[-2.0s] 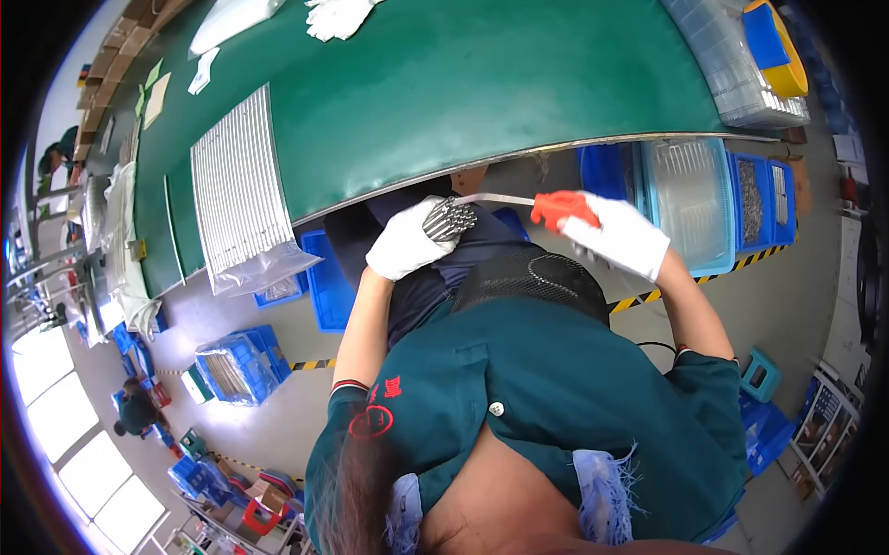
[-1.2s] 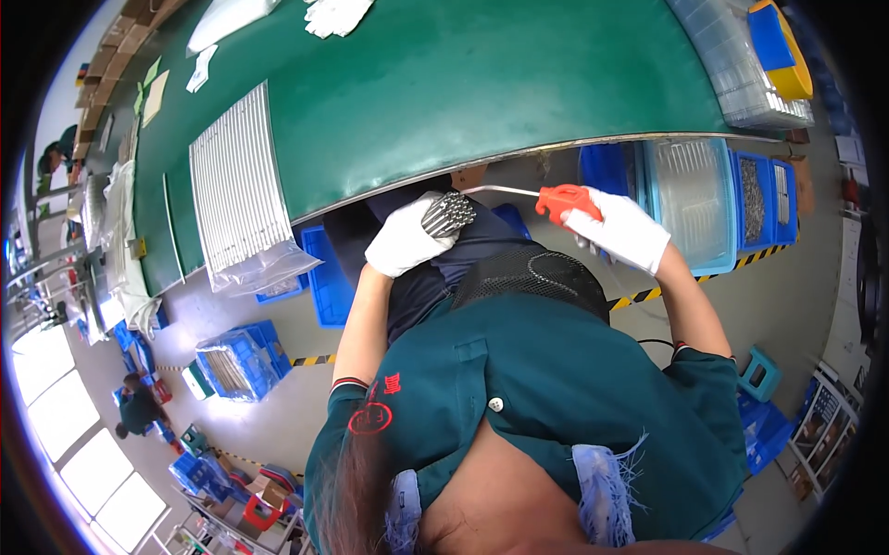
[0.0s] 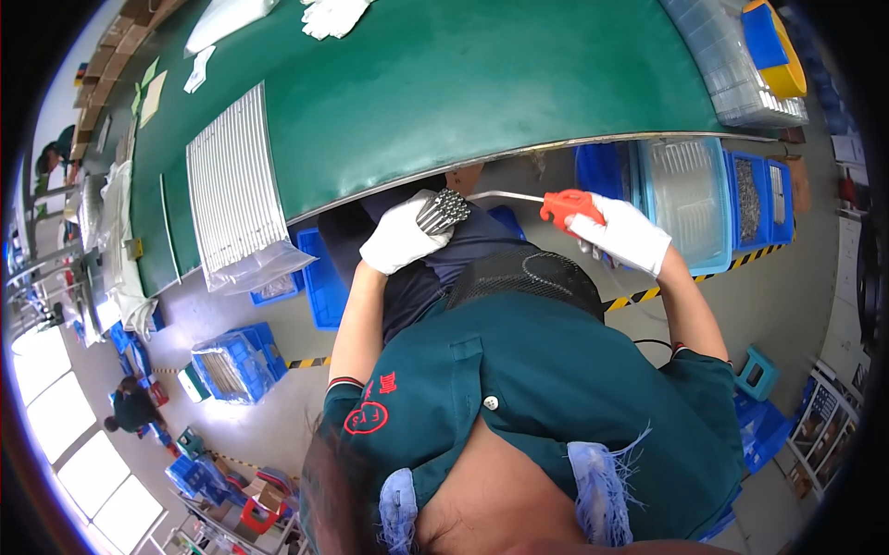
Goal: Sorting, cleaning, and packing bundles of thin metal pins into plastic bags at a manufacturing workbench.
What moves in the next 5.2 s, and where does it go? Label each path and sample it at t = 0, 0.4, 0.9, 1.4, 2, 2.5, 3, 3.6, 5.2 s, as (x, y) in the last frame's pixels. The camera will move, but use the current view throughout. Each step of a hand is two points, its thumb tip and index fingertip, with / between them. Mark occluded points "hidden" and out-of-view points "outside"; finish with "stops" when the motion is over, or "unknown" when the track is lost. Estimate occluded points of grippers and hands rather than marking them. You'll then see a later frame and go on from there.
left hand: (448, 229)/(454, 210) (448, 231)/(452, 209) (449, 232)/(448, 208) (450, 229)/(450, 207) (451, 230)/(454, 207) (451, 232)/(456, 208) (452, 230)/(451, 205) (452, 231)/(450, 202) (453, 210)/(441, 196)
right hand: (565, 226)/(559, 216) (568, 229)/(561, 214) (571, 230)/(564, 223) (567, 224)/(564, 210) (562, 223)/(556, 212) (559, 223)/(553, 213) (556, 213)/(553, 200) (554, 214)/(548, 201) (570, 231)/(566, 221)

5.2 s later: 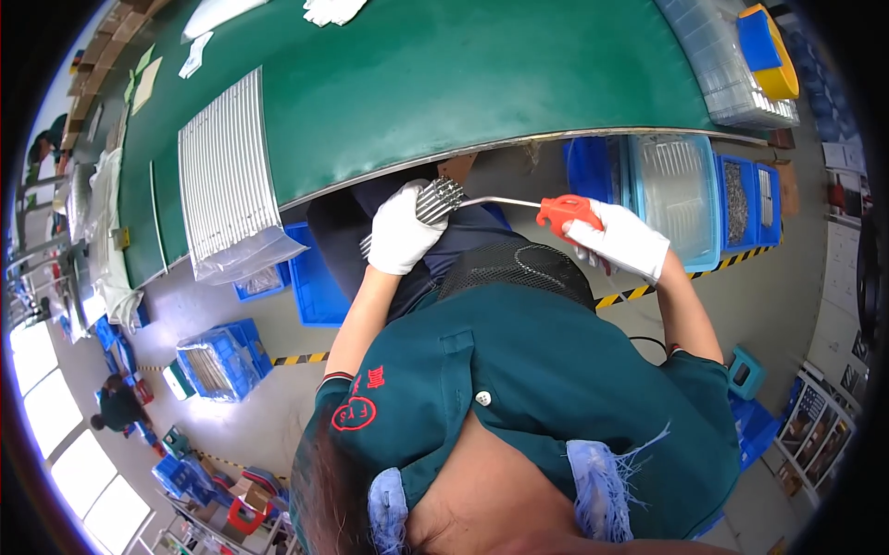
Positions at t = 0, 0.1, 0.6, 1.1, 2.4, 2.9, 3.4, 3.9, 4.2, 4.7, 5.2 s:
red air blow gun: (565, 214) (564, 211) (560, 213) (560, 200) (560, 202) (565, 215) (571, 207) (561, 208) (573, 201) (683, 246) (655, 270)
right hand: (564, 223)/(559, 214) (565, 225)/(556, 217) (561, 221)/(554, 210) (558, 218)/(554, 207) (558, 216)/(553, 201) (565, 221)/(563, 210) (565, 222)/(563, 214) (557, 218)/(553, 214) (575, 210)/(565, 192) (672, 243)/(678, 236) (634, 278)/(639, 288)

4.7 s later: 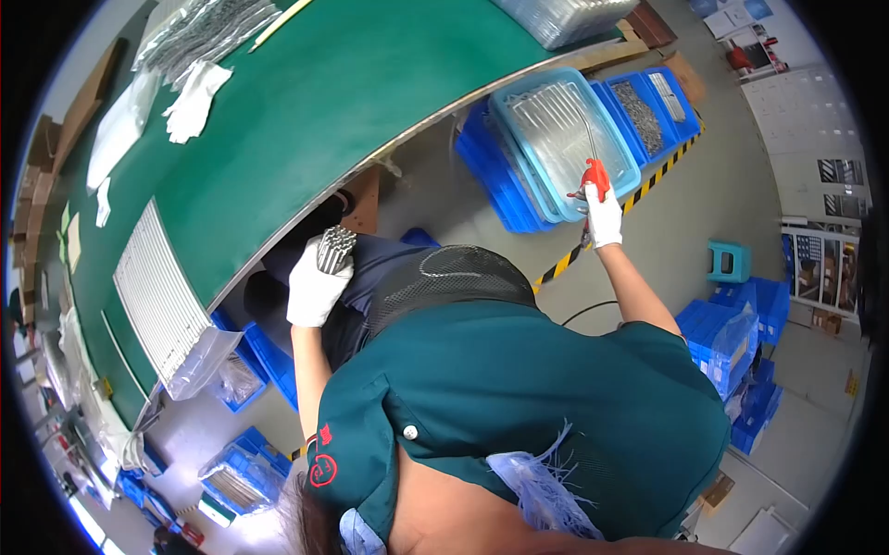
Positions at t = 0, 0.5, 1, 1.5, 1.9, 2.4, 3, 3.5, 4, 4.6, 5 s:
bundle of thin metal pins: (333, 253) (335, 254) (341, 261) (340, 251) (332, 261) (316, 283) (309, 321) (318, 331) (331, 338) (342, 359) (320, 362)
red air blow gun: (594, 179) (586, 216) (577, 228) (592, 217) (573, 214) (562, 240) hidden hidden hidden hidden hidden
left hand: (347, 257)/(333, 236) (345, 254)/(333, 238) (356, 252)/(343, 243) (348, 256)/(334, 238) (346, 256)/(335, 240) (337, 281)/(313, 267) (336, 320)/(300, 301) (346, 324)/(307, 312) (359, 333)/(319, 322) (346, 337)/(321, 335) (348, 382)/(329, 344)
right hand: (583, 182)/(588, 173) (570, 233)/(581, 239) (521, 211)/(526, 218) (582, 218)/(595, 211) (578, 221)/(586, 211) (471, 216)/(478, 220) (322, 348)/(284, 309) (325, 354)/(290, 324) (338, 361)/(295, 333) (352, 361)/(299, 359) (337, 380)/(292, 353)

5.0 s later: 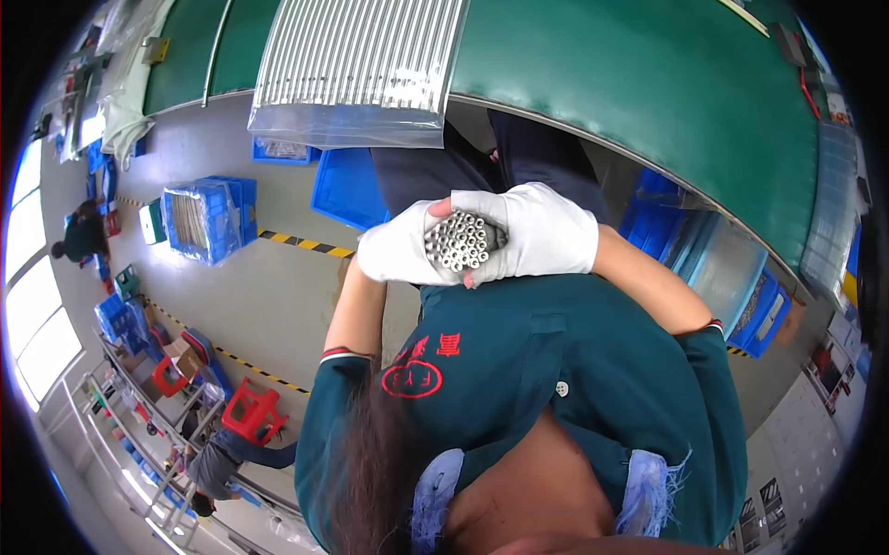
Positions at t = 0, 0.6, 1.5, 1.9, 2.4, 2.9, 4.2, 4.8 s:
bundle of thin metal pins: (461, 241) (476, 226) (485, 240) (489, 242) (484, 259) (469, 252) (485, 225) (443, 183)
left hand: (462, 279)/(481, 231) (502, 258)/(473, 195) (499, 265)/(490, 216) (500, 266)/(491, 218) (502, 276)/(494, 237) (483, 248)/(466, 225) (500, 239)/(486, 203) (402, 134)/(413, 136)
right hand: (469, 277)/(445, 206) (483, 271)/(469, 193) (490, 276)/(471, 204) (494, 275)/(473, 208) (498, 281)/(461, 228) (487, 278)/(452, 209) (496, 263)/(482, 184) (456, 227)/(457, 206)

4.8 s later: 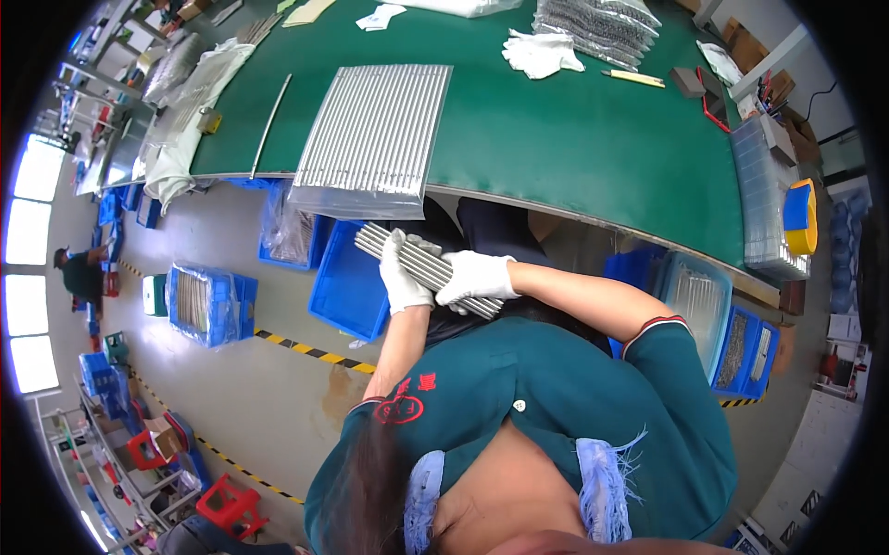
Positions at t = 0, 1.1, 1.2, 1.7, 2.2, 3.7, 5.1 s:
bundle of thin metal pins: (428, 269) (467, 273) (464, 268) (455, 269) hidden hidden (515, 249)
left hand: (396, 231)/(404, 234) (480, 280)/(468, 260) (481, 280)/(468, 256) (475, 267)/(470, 230) (474, 271)/(470, 231) (467, 276)/(450, 239) (522, 259)/(527, 241)
right hand: (439, 301)/(439, 288) (460, 252)/(442, 230) (453, 239)/(440, 227) (430, 301)/(403, 253) (426, 308)/(398, 265) (425, 305)/(393, 262) (605, 386)/(604, 397)

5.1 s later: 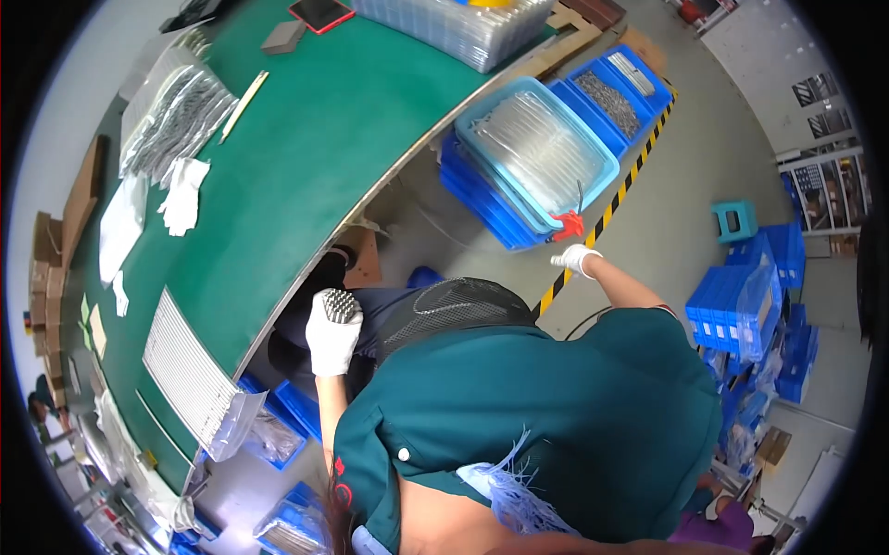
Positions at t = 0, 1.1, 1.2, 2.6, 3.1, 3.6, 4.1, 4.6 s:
bundle of thin metal pins: (340, 308) (327, 320) (325, 322) (344, 316) stops
red air blow gun: (568, 225) (439, 238) (432, 242) (404, 262) (411, 268) (409, 252) stops
left hand: (354, 305)/(339, 293) (350, 321)/(327, 305) (349, 321)/(325, 306) (366, 325)/(349, 308) stops
right hand: (547, 260)/(559, 264) (460, 242)/(435, 209) (453, 254)/(433, 222) (412, 270)/(407, 253) (422, 281)/(414, 265) (420, 268)/(409, 247) (423, 272)/(417, 254) (426, 275)/(416, 255)

